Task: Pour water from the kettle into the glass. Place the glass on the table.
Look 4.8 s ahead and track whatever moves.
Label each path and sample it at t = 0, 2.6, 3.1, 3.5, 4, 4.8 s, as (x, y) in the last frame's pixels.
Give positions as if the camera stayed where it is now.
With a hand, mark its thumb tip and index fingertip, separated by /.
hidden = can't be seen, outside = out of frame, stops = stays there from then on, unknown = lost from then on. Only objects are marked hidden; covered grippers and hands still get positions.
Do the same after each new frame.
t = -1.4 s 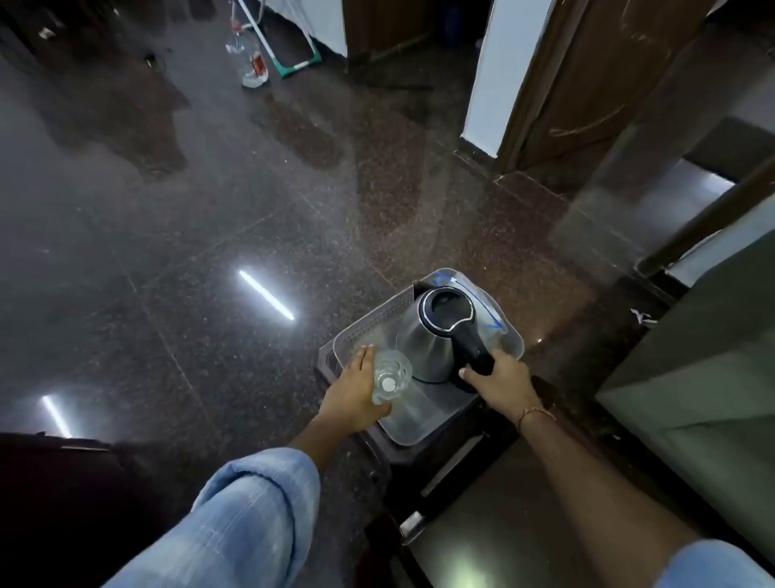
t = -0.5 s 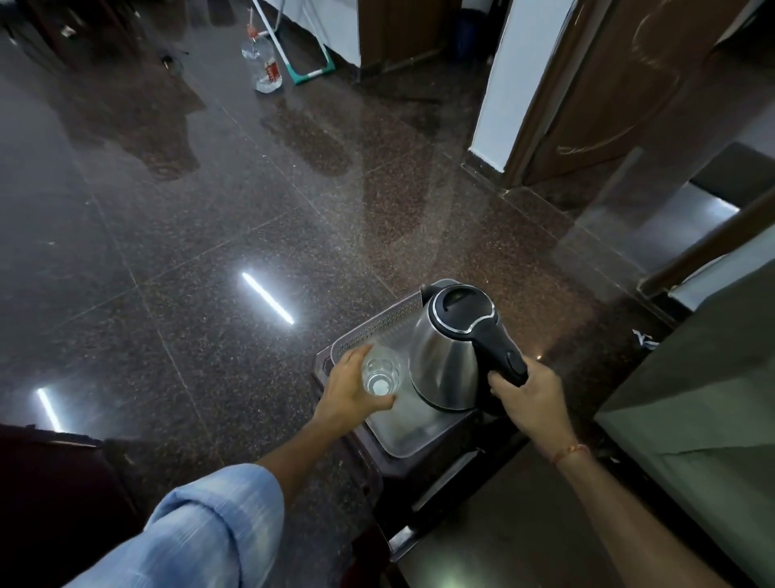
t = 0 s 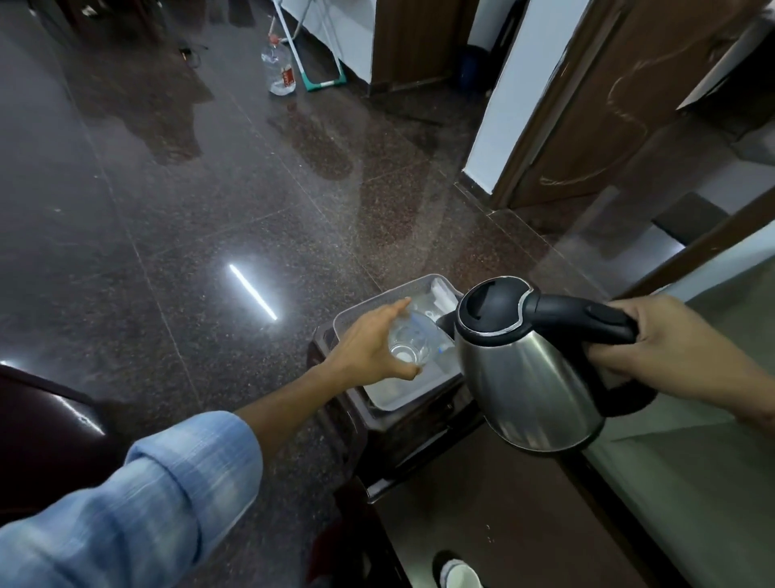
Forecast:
steel electric kettle with black handle: (527, 364) hidden (571, 379) (509, 373) (407, 330) (392, 338)
clear drinking glass: (415, 338) hidden (436, 364) (402, 365) (353, 394) (360, 409)

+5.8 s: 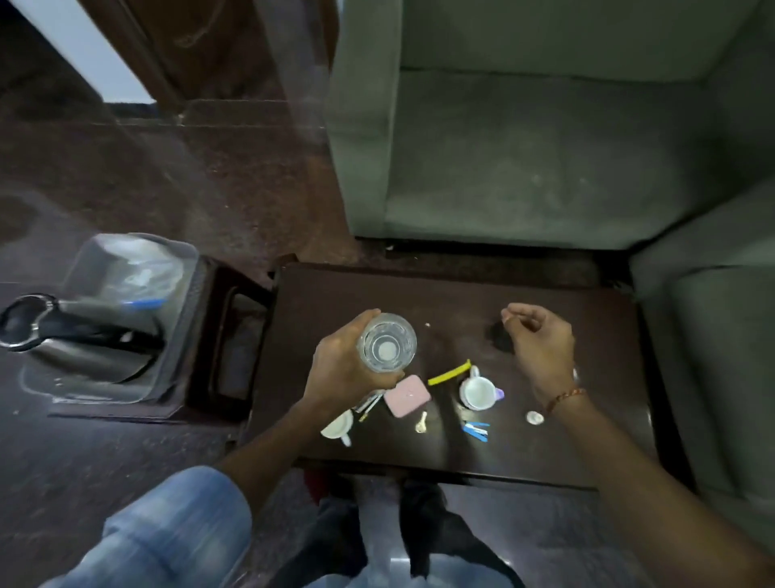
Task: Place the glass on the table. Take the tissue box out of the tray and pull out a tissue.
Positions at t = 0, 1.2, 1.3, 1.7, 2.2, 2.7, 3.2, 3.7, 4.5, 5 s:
clear drinking glass: (386, 344) (440, 319) (438, 320) (442, 326) stops
clear zip bag with blue seal: (139, 272) (139, 272) (139, 272) (139, 272) (139, 272) (139, 272) (139, 272) (139, 272) (139, 272) (106, 266)
white tissue: (145, 258) (145, 258) (145, 258) (145, 258) (145, 258) (145, 258) (145, 258) (145, 258) (145, 258) (128, 251)
left hand: (404, 378)/(379, 314) (449, 342)/(443, 303) (447, 342)/(442, 304) (448, 345)/(443, 307) (453, 351)/(436, 297) (460, 348)/(437, 280) (329, 340)/(281, 270) (89, 338)/(22, 281) (98, 326)/(51, 286) (75, 305)/(37, 282)
right hand: (507, 314)/(507, 309) (534, 326)/(534, 314) (532, 332)/(532, 321) (537, 336)/(537, 324) (542, 326)/(545, 314) (569, 303)/(574, 285) (431, 265)/(432, 245) (141, 271)/(141, 251) (141, 297)/(149, 299) (113, 274)/(121, 280)

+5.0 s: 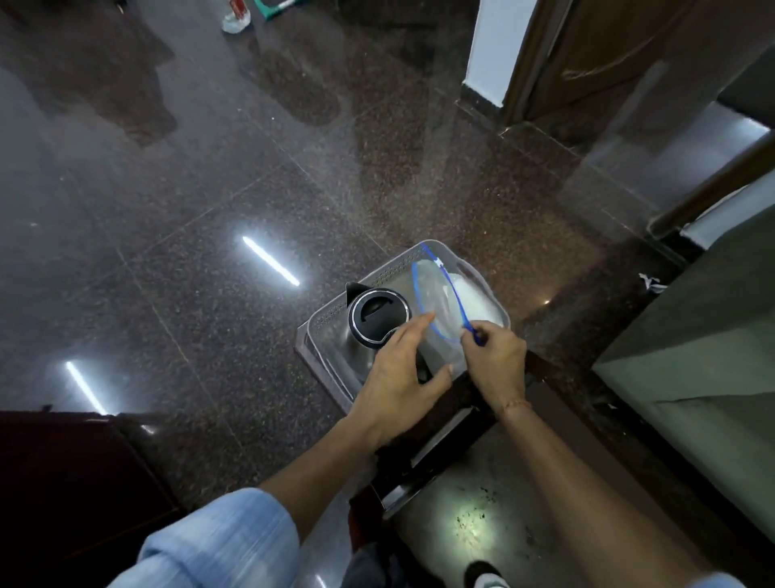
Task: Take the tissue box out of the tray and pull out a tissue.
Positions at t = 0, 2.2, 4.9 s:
clear zip bag with blue seal: (453, 303) outside outside
white tissue: (475, 301) outside outside

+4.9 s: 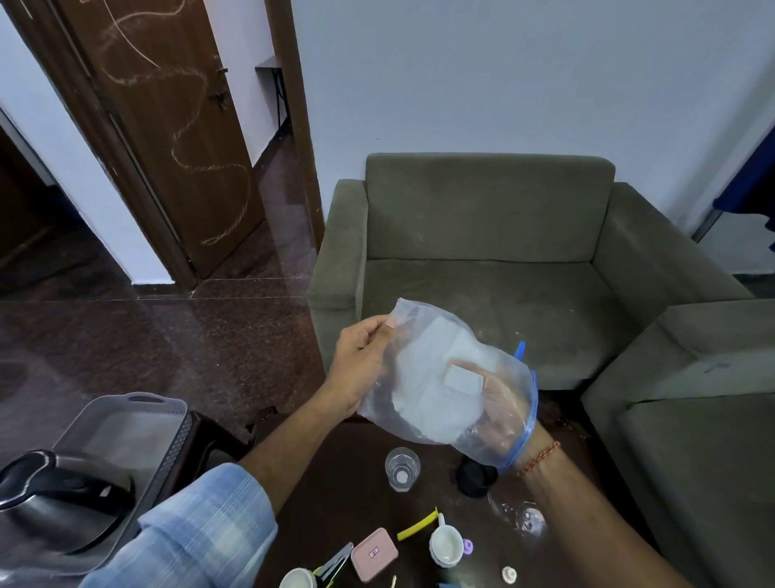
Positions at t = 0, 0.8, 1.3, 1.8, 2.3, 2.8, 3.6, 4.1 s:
clear zip bag with blue seal: (448, 383) (391, 392) (386, 403) (376, 448) (375, 467) (385, 471) (385, 482) (394, 431)
white tissue: (432, 382) (572, 395) (582, 402) (517, 461) (498, 468) (486, 472) stops
left hand: (391, 319)/(409, 319) (345, 346)/(360, 349) (342, 358)/(356, 359) (333, 411)/(347, 411) (338, 432)/(351, 430) (350, 439)/(363, 436) (350, 443)/(362, 443) (362, 366)/(371, 362)
right hand: (452, 365)/(441, 357) (580, 380)/(562, 359) (566, 389)/(567, 380) (502, 458)/(506, 439) (486, 461)/(490, 453) (472, 463)/(481, 445) (462, 446)/(477, 425) (416, 413)/(410, 401)

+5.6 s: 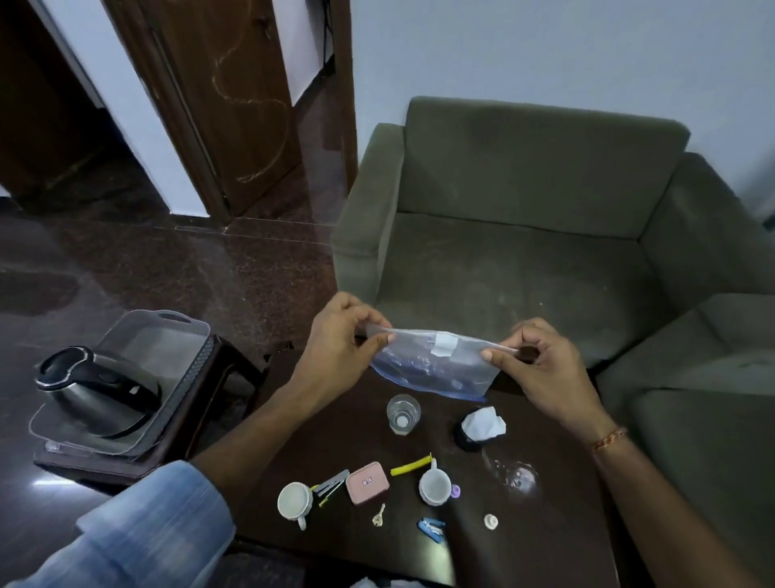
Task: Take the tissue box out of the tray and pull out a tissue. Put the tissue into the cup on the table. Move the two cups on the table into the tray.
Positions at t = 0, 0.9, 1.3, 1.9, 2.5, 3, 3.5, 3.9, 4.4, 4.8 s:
clear zip bag with blue seal: (436, 363) (562, 462) (543, 478) stops
small cream-white cup: (294, 501) (294, 501) (294, 501) (294, 501) (294, 501) (300, 498) (280, 484) (204, 453) (126, 373) (69, 325)
small white cup: (435, 486) (435, 486) (435, 486) (435, 486) (431, 481) (429, 486) (421, 481) (353, 446) (202, 384) (91, 348)
left hand: (390, 338)/(389, 330) (477, 450)/(476, 441) (459, 454)/(460, 446) (428, 445)/(433, 437) (344, 496)/(344, 458) (306, 521)/(297, 481) (283, 505)/(275, 472) (209, 468)/(190, 446) (107, 388)/(87, 365) (17, 328)/outside
right hand: (485, 353)/(500, 360) (582, 493)/(583, 492) (560, 503)/(564, 512) (505, 476)/(513, 460) (421, 495)/(438, 464) (425, 501)/(432, 463) (419, 501)/(426, 459) (362, 467)/(351, 445) (221, 404)/(198, 374) (131, 364)/(100, 336)

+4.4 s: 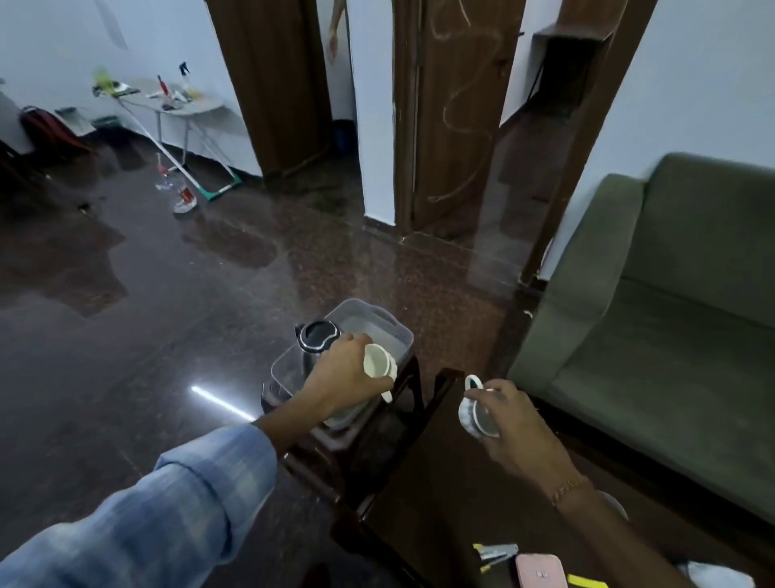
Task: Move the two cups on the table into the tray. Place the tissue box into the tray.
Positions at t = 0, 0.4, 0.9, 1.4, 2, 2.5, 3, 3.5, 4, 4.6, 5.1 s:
small cream-white cup: (378, 363) (341, 304) (343, 307) (359, 339) (374, 354) (373, 349) (373, 333) (373, 333) hidden hidden hidden
small white cup: (478, 413) (384, 338) (371, 298) (370, 305) (379, 314) (375, 298) (378, 310) hidden hidden hidden hidden
left hand: (391, 380)/(372, 350) (333, 301)/(316, 290) (344, 282)/(326, 282) (356, 301)/(341, 296) (371, 311)/(354, 299) (369, 302)/(354, 287) (430, 327)/(429, 308) outside/(703, 566) outside outside outside
right hand: (481, 438)/(465, 398) (402, 363)/(384, 328) (393, 325)/(371, 303) (388, 331)/(371, 317) (391, 341)/(379, 333) (393, 342)/(384, 322) (482, 417)/(487, 383) outside outside outside outside

